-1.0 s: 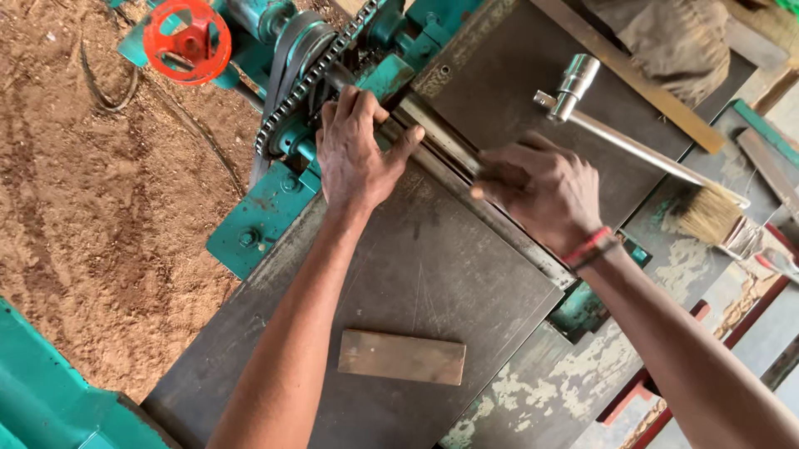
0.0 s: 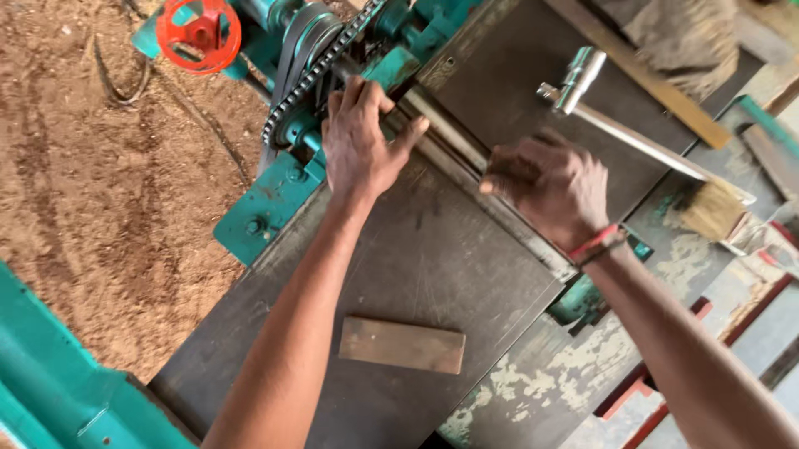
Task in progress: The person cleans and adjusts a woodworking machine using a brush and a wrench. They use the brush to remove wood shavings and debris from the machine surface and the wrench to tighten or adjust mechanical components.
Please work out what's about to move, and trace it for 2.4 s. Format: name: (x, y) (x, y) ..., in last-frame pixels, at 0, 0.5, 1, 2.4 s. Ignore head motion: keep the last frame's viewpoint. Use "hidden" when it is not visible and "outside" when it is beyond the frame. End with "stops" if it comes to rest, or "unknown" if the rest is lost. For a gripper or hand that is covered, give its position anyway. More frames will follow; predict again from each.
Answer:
small dark sharpening stone: (514, 168) (529, 188) (513, 174) (530, 174)

